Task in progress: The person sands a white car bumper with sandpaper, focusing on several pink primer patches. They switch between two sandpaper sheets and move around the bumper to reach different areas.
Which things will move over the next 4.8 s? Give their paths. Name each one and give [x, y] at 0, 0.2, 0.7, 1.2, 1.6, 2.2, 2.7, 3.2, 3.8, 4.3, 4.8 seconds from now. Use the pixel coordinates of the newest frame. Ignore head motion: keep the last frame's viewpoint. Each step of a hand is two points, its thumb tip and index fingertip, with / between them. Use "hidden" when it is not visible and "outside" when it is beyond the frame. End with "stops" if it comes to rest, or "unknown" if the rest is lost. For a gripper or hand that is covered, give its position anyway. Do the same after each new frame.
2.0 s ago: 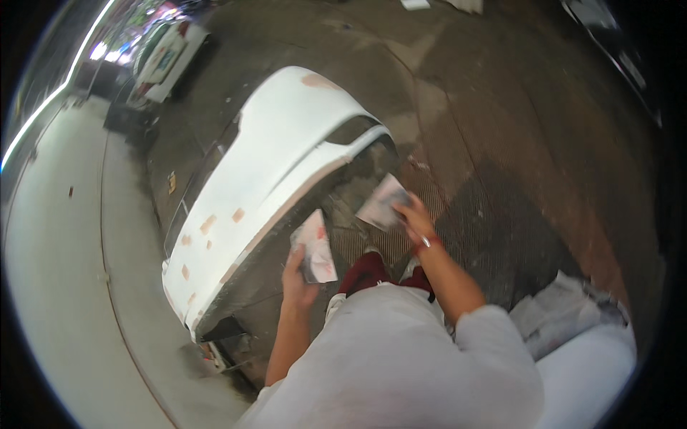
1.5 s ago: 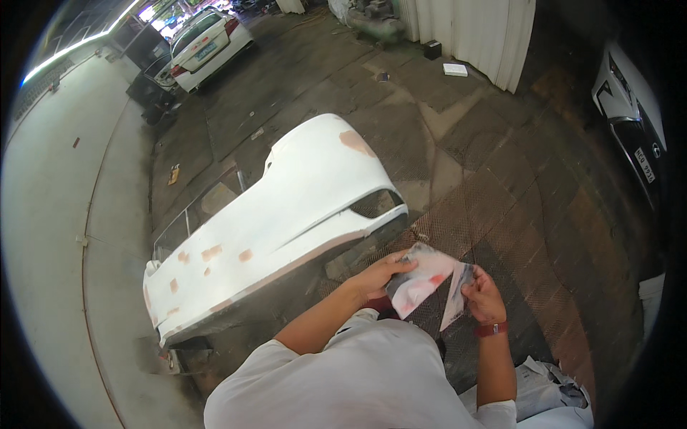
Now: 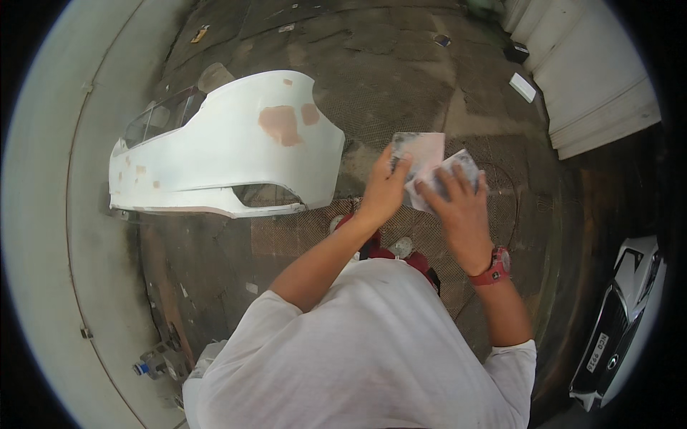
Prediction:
metal spreader with pink filler: [418, 157] [391, 156] [420, 157] [444, 177] [407, 149] [429, 163] [418, 136] [418, 135] [435, 156] [407, 134] [413, 132]
smeared grey metal spreader: [443, 181] [454, 184] [458, 178] [489, 161] [452, 198] [485, 153] [453, 175] [466, 174] [498, 160] [464, 181] [485, 161]
left hand: [407, 159]/[407, 147] [380, 149]/[381, 140] [404, 151]/[407, 141] [429, 159]/[427, 149] [398, 145]/[397, 134] [410, 147]/[410, 137] [408, 135]/[411, 124] [402, 130]/[399, 119] [425, 143]/[426, 135] [395, 130]/[396, 119] [403, 127]/[398, 114]
right hand: [448, 207]/[426, 183] [463, 214]/[435, 195] [454, 196]/[452, 158] [488, 188]/[473, 158] [460, 230]/[438, 211] [480, 182]/[463, 155] [460, 202]/[451, 172] [475, 183]/[467, 156] [496, 174]/[497, 152] [467, 214]/[448, 194] [483, 188]/[463, 163]

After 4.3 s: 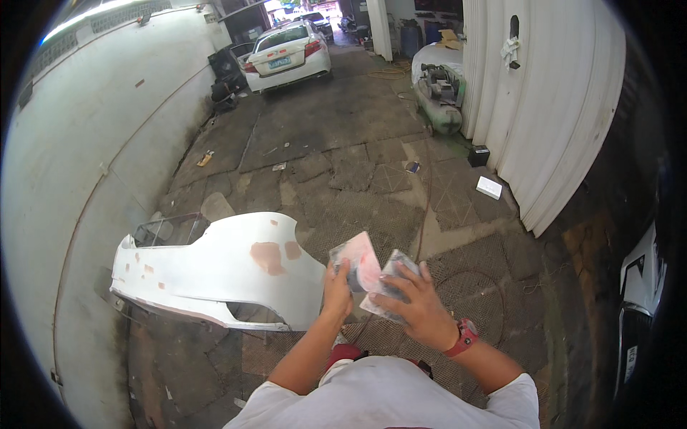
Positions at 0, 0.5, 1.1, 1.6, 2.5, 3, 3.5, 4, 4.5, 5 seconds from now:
metal spreader with pink filler: [356, 261] [361, 258] [363, 254] [364, 259] [377, 263] [371, 273] [364, 269] [358, 270] [372, 284] [356, 258]
smeared grey metal spreader: [392, 286] [414, 269] [386, 282] [413, 275] [406, 280] [416, 265] [392, 287] [398, 296] [408, 270] [416, 275]
left hand: [346, 258]/[349, 250] [351, 255]/[350, 246] [355, 257]/[358, 249] [353, 254]/[353, 246] [371, 266]/[368, 255] [360, 266]/[365, 257] [352, 265]/[354, 256] [346, 266]/[343, 257] [362, 274]/[368, 266] [339, 258]/[344, 250]
right hand: [401, 311]/[376, 297] [417, 290]/[395, 275] [400, 303]/[381, 286] [411, 284]/[408, 265] [405, 302]/[387, 287] [421, 282]/[409, 263] [398, 307]/[384, 279] [401, 316]/[378, 303] [415, 289]/[404, 260] [417, 293]/[408, 268]

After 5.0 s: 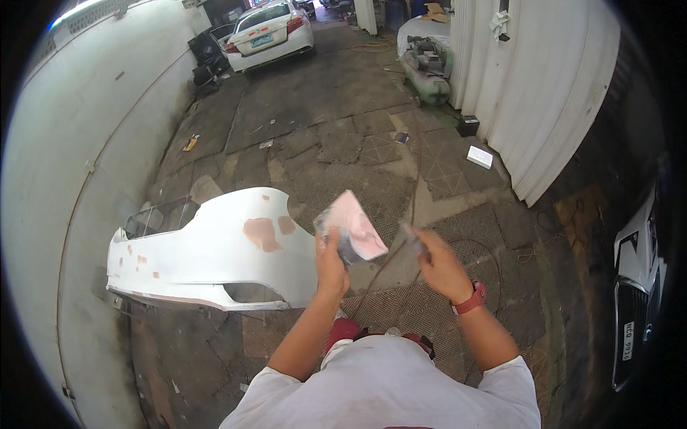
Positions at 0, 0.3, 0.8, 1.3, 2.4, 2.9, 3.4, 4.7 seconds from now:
metal spreader with pink filler: [351, 228] [361, 240] [362, 245] [365, 234] [352, 234] [378, 256] [347, 235] [344, 244]
smeared grey metal spreader: [414, 241] [400, 257] [413, 236] [394, 245] [405, 262] [416, 226] [380, 261] [403, 266]
left hand: [335, 229]/[338, 220] [353, 238]/[351, 228] [349, 239]/[352, 229] [356, 238]/[355, 228] [338, 231]/[340, 222] [367, 244]/[370, 237] [337, 235]/[336, 226] [329, 240]/[331, 232]
right hand: [416, 260]/[405, 235] [401, 279]/[377, 268] [421, 257]/[402, 238] [399, 272]/[376, 259] [408, 260]/[402, 246] [426, 244]/[415, 222] [393, 284]/[367, 272] [413, 286]/[386, 276]

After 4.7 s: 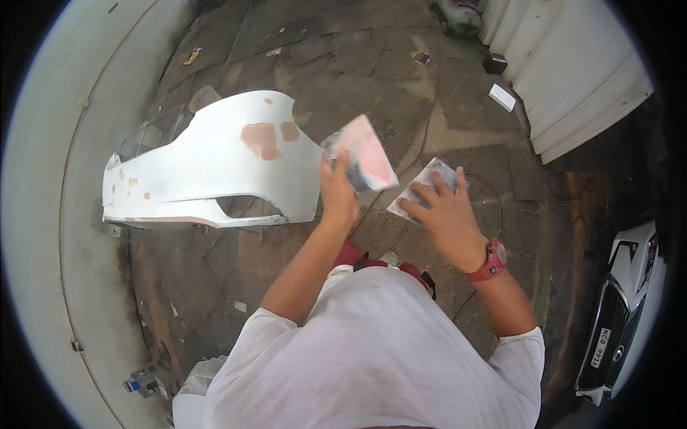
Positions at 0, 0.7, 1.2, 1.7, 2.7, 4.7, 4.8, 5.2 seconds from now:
metal spreader with pink filler: [360, 156] [372, 155] [403, 183] [371, 158] [372, 147] [367, 153] stops
smeared grey metal spreader: [425, 192] [427, 181] [445, 199] [425, 190] [412, 168] [423, 164] [429, 168] [426, 174]
left hand: [342, 149]/[345, 140] [357, 147]/[359, 137] [388, 164]/[400, 155] [357, 153]/[350, 142] [360, 146]/[357, 135] [356, 154]/[353, 144] [354, 151]/[351, 142] [348, 148]/[344, 136]
right hand: [433, 218]/[405, 200] [438, 183]/[438, 156] [452, 188]/[447, 170] [426, 214]/[402, 198] [411, 205]/[386, 187] [423, 191]/[407, 168] [422, 198]/[404, 176] [419, 208]/[397, 185]

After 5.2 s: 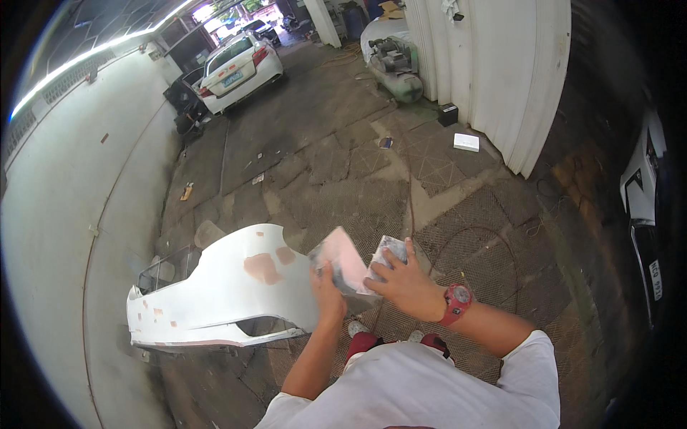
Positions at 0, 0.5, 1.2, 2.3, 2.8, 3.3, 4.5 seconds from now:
metal spreader with pink filler: [339, 261] [361, 267] [357, 252] [339, 249] [363, 257] [337, 258] [332, 251]
smeared grey metal spreader: [389, 262] [391, 243] [394, 248] [384, 293] [414, 254] [392, 267] [359, 268]
left hand: [324, 262]/[320, 253] [348, 261]/[352, 253] [348, 255]/[347, 244] [323, 251]/[318, 241] [349, 254]/[357, 246] [327, 257]/[326, 249] [322, 253]/[324, 245]
right hand: [393, 290]/[368, 279] [398, 266]/[384, 242] [393, 275]/[373, 260] [390, 288]/[379, 268] [419, 260]/[414, 239] [398, 288]/[372, 281] [379, 290]/[348, 280]

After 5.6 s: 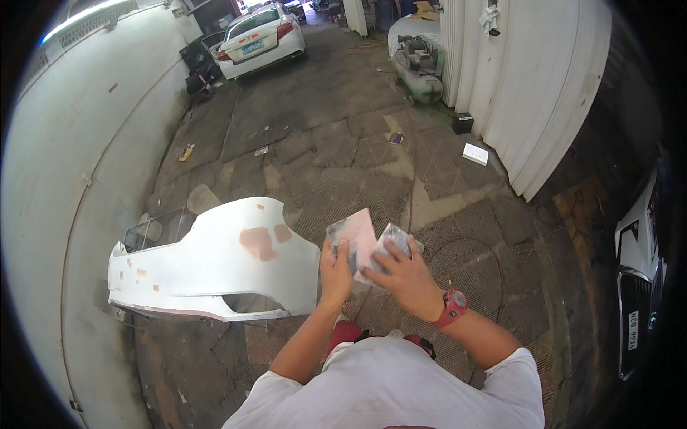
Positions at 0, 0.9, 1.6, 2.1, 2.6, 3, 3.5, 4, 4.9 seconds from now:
metal spreader with pink filler: [352, 240] [365, 256] [364, 257] [347, 238] [329, 256] [315, 265] [241, 268] [237, 303] [238, 306]
smeared grey metal spreader: [391, 253] [401, 234] [400, 237] [400, 252] [378, 269] [349, 253] [266, 273] [281, 249] [257, 239]
left hand: [343, 240]/[337, 230] [346, 244]/[349, 235] [351, 247]/[355, 238] [337, 237]/[336, 228] [316, 256]/[316, 249] [299, 260]/[303, 252] [230, 270]/[233, 265] [220, 298]/[233, 296] [225, 300]/[234, 296]
right hand: [392, 280]/[368, 269] [401, 261]/[380, 244] [412, 256]/[397, 228] [408, 262]/[394, 236] [388, 290]/[363, 284] [361, 269]/[338, 257] [276, 287]/[255, 281] [281, 260]/[282, 241] [257, 250]/[245, 241]

